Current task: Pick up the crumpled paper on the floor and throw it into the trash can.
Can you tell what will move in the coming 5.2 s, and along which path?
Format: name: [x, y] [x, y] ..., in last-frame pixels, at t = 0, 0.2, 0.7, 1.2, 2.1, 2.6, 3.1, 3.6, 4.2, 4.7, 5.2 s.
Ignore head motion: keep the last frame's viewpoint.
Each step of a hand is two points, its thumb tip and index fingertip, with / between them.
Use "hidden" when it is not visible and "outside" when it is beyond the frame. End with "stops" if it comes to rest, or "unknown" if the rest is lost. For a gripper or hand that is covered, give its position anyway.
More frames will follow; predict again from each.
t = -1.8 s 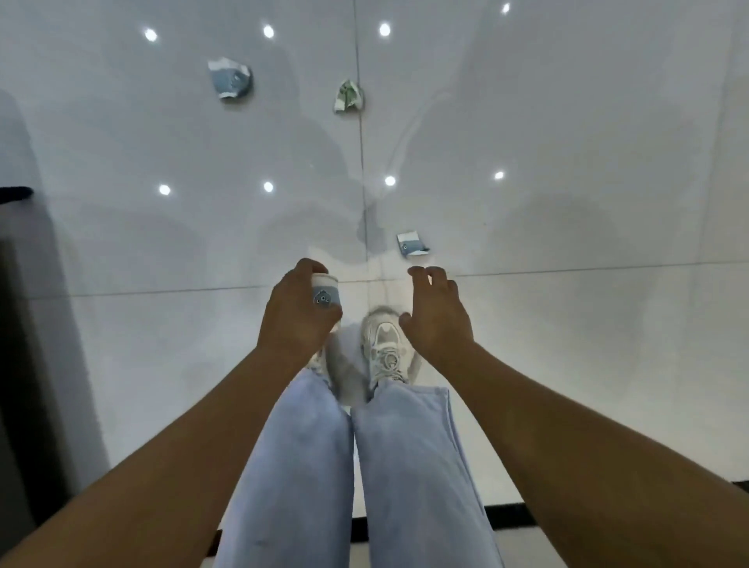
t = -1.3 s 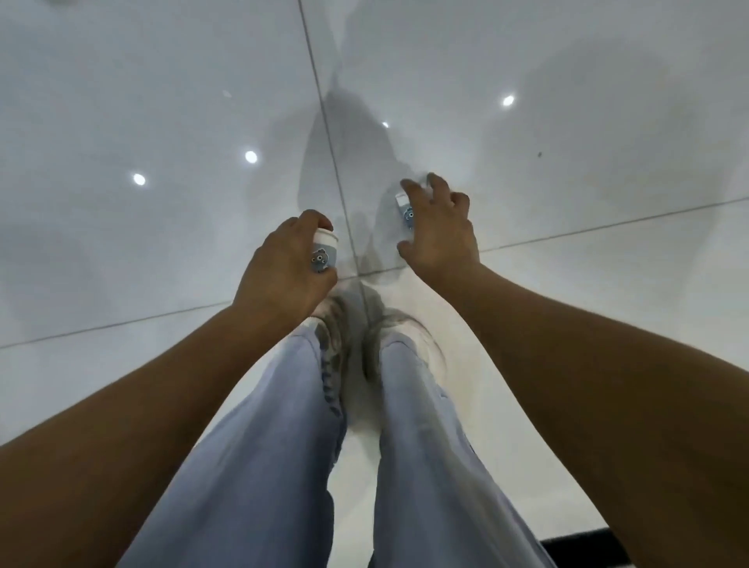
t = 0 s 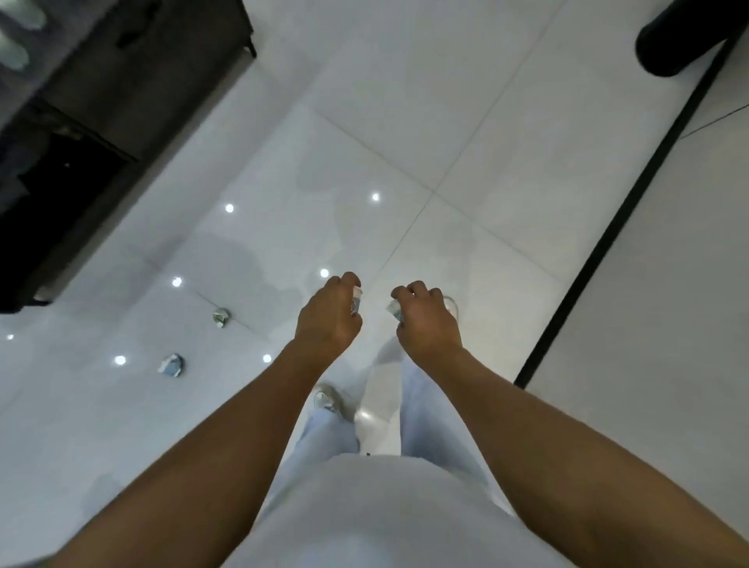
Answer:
blue and white crushed paper cup: [356, 300] [445, 240] [659, 87] outside outside outside hidden hidden hidden hidden hidden
small flattened blue and white paper cup: [396, 309] [470, 258] [666, 120] outside outside outside hidden hidden hidden hidden hidden
left hand: [355, 309]/[356, 283] [441, 248]/[445, 226] [659, 92]/[663, 74] outside outside outside outside outside outside outside outside
right hand: [410, 319]/[396, 291] [500, 270]/[480, 241] [710, 124]/[690, 97] outside outside outside outside outside outside outside outside

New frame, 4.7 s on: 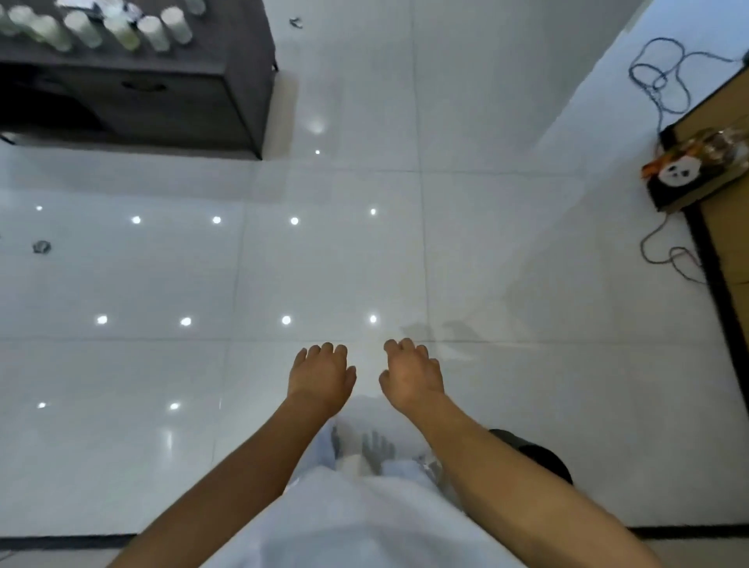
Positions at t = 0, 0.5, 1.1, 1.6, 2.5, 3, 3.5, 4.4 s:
crumpled green and white paper: [41, 247] [41, 247] [41, 247] [41, 247] [41, 247] [41, 247] [28, 259] outside
left hand: [352, 362]/[340, 352] [87, 326]/[86, 328] outside outside outside outside outside outside
right hand: [389, 368]/[389, 345] [141, 310]/[139, 295] outside outside outside outside [25, 261]/[24, 254] outside

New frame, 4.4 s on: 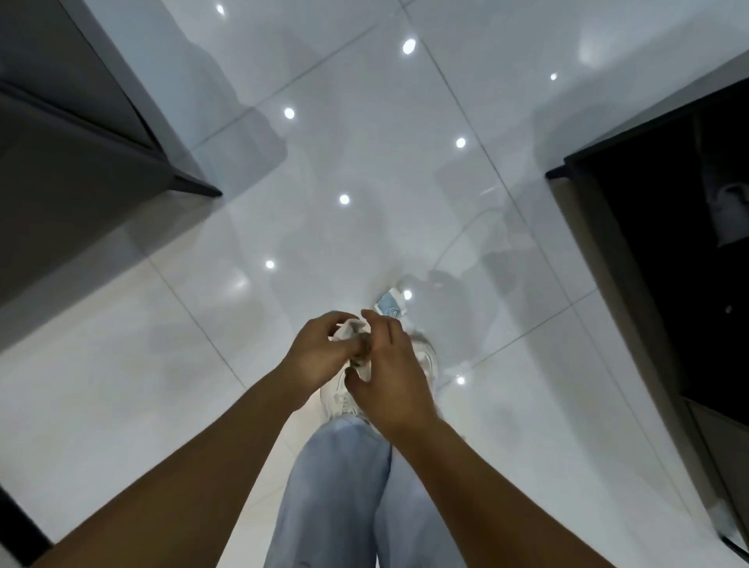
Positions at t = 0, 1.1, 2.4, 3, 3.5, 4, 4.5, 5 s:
wide crumpled blue and white paper cup: [390, 305] [387, 312] hidden outside outside outside outside outside
left hand: [363, 340]/[368, 323] [343, 334]/[344, 320] unknown
right hand: [350, 360]/[361, 305] [378, 323]/[383, 297] unknown

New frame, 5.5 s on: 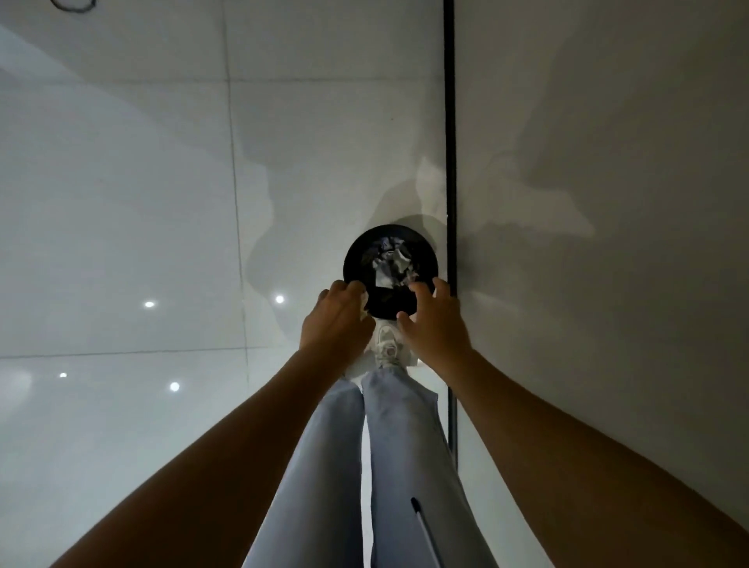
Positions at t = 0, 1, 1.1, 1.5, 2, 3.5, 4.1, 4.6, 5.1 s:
left hand: [367, 307]/[362, 285] [233, 487]/[220, 464] outside/[167, 558] outside outside outside outside outside outside
right hand: [400, 308]/[413, 278] [241, 463]/[219, 422] [189, 559]/[165, 513] outside outside outside outside outside outside

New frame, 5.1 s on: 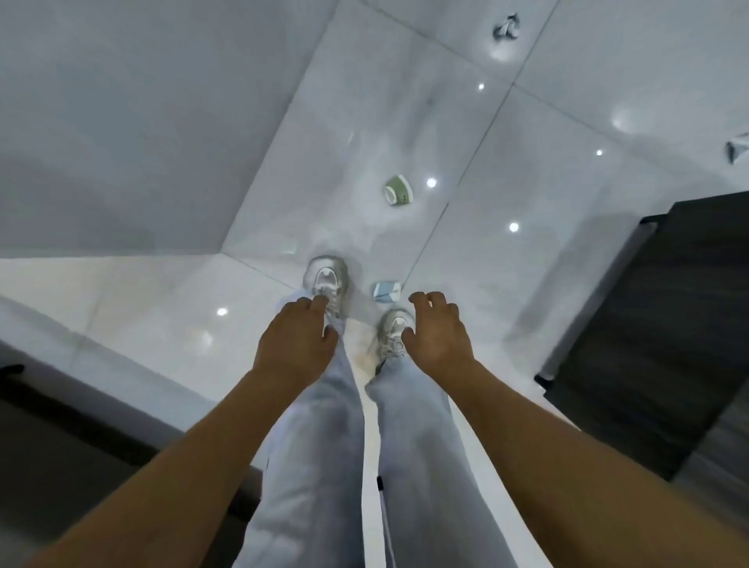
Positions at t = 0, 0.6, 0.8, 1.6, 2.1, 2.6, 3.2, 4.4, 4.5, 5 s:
blue and white squashed paper cup: [386, 292] [386, 292] [385, 282] [374, 214] [355, 158] [370, 158] [364, 174] [614, 313] [658, 426] outside
green and white squashed paper cup: [398, 191] [398, 191] [398, 191] [398, 191] [398, 191] [398, 191] [389, 193] [623, 409] [638, 543] outside
left hand: [331, 318]/[324, 293] [364, 251]/[367, 240] [365, 253]/[368, 244] [382, 214]/[384, 202] [354, 158]/[352, 146] [368, 154]/[369, 143] [363, 172]/[364, 162] [665, 308]/[672, 295] [715, 434]/[712, 418] outside
right hand: [409, 323]/[413, 294] [377, 297]/[380, 275] [375, 294]/[379, 278] [376, 219]/[381, 192] [397, 184]/[413, 159] [403, 179]/[415, 158] [388, 201]/[393, 179] [609, 423]/[726, 419] [619, 559]/outside outside

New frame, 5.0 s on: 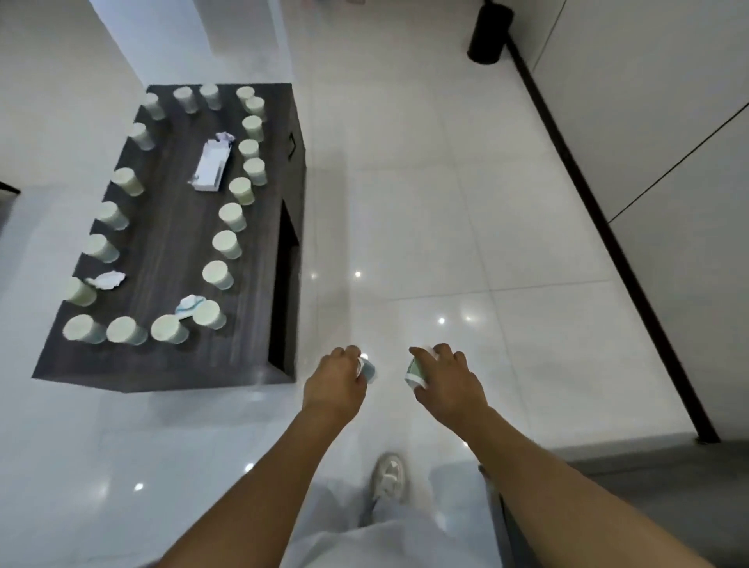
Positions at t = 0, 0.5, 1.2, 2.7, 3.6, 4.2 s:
blue and white squashed paper cup: [365, 369] [473, 222] [545, 67] outside outside outside
green and white squashed paper cup: [415, 372] [507, 232] [580, 75] outside outside outside
left hand: [354, 368]/[357, 353] [471, 218]/[468, 213] [543, 62]/[541, 62] outside outside outside
right hand: [413, 380]/[412, 344] [504, 232]/[507, 211] [579, 70]/[582, 61] outside outside outside

